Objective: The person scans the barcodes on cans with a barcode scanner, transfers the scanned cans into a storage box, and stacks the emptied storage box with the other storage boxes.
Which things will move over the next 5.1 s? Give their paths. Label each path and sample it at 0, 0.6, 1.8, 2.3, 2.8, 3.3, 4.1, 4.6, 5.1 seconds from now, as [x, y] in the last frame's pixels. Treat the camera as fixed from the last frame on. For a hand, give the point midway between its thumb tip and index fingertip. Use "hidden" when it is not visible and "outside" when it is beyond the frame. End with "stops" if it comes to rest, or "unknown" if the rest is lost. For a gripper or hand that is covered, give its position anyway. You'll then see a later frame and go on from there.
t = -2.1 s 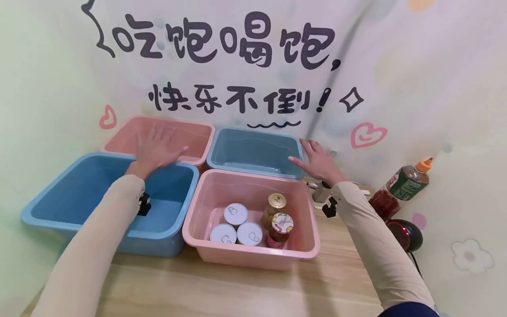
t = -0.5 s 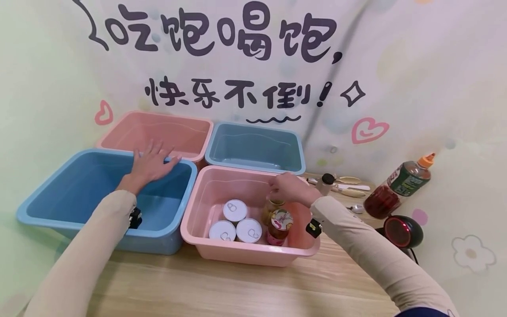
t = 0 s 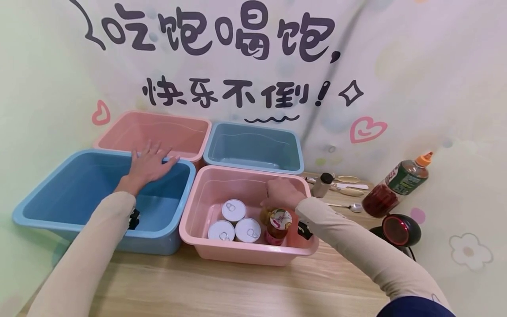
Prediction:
yellow jar with gold lid: [269, 210] [268, 208] [303, 178] [336, 182] [360, 203] [371, 219] [375, 224] stops
right hand: [262, 204] [265, 199] [307, 167] [343, 173] [366, 196] [379, 214] [385, 216] [386, 210] [387, 210]

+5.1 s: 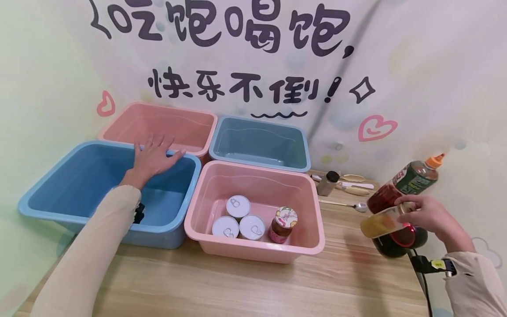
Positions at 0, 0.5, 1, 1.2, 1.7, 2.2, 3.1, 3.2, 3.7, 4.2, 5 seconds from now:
yellow jar with gold lid: [385, 222] [383, 219] [384, 218] [384, 217] [377, 205] [353, 172] [296, 135] [290, 133] [257, 121] [225, 117] [200, 123]
right hand: [396, 211] [392, 212] [390, 208] [390, 208] [380, 190] [352, 158] [292, 119] [286, 117] [253, 104] [220, 101] [196, 112]

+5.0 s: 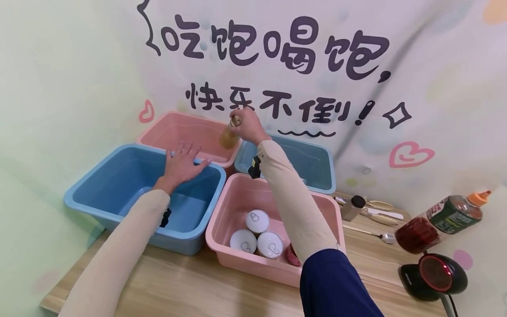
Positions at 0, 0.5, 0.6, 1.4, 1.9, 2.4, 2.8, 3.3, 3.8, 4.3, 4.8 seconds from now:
yellow jar with gold lid: [231, 135] [226, 145] [226, 146] [225, 149] [224, 152] [223, 154] stops
right hand: [229, 124] [224, 135] [223, 137] [222, 143] [220, 146] [221, 149] [221, 150] [221, 152] [221, 150] [221, 154] [219, 156]

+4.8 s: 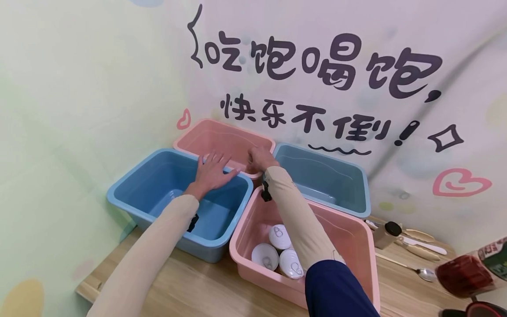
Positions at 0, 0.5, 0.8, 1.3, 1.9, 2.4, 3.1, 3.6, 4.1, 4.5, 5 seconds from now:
pink-labelled jar with patterned lid: hidden hidden [329, 273] [329, 273] [329, 273] [329, 273] [330, 271] [328, 270] [327, 270] [330, 268] [338, 252]
right hand: [248, 165] [249, 160] [249, 152] [264, 157] [292, 187] [308, 220] [322, 253] [322, 265] [322, 264] [325, 259] [338, 243]

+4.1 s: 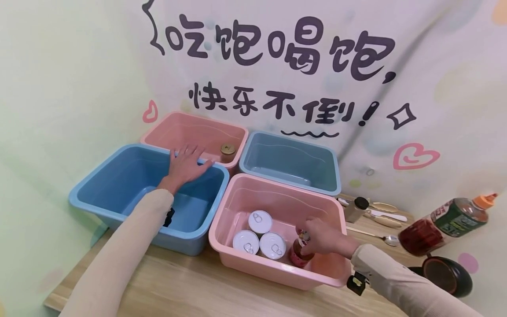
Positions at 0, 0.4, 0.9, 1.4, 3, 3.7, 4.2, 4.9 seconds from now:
pink-labelled jar with patterned lid: [301, 249] [304, 247] [309, 231] [333, 212] [410, 248] [422, 257] stops
right hand: [298, 244] [300, 240] [310, 223] [336, 202] [422, 238] [436, 247] stops

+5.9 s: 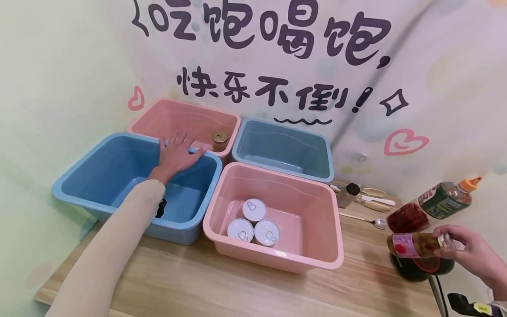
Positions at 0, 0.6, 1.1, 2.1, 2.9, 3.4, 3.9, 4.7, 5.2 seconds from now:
pink-labelled jar with patterned lid: [417, 245] [408, 216] [366, 179] [285, 139] [236, 130] [217, 133] [213, 141] [211, 146] [211, 145]
right hand: [431, 241] [420, 209] [372, 170] [283, 127] [233, 115] [213, 119] [206, 134] [204, 145] [205, 146]

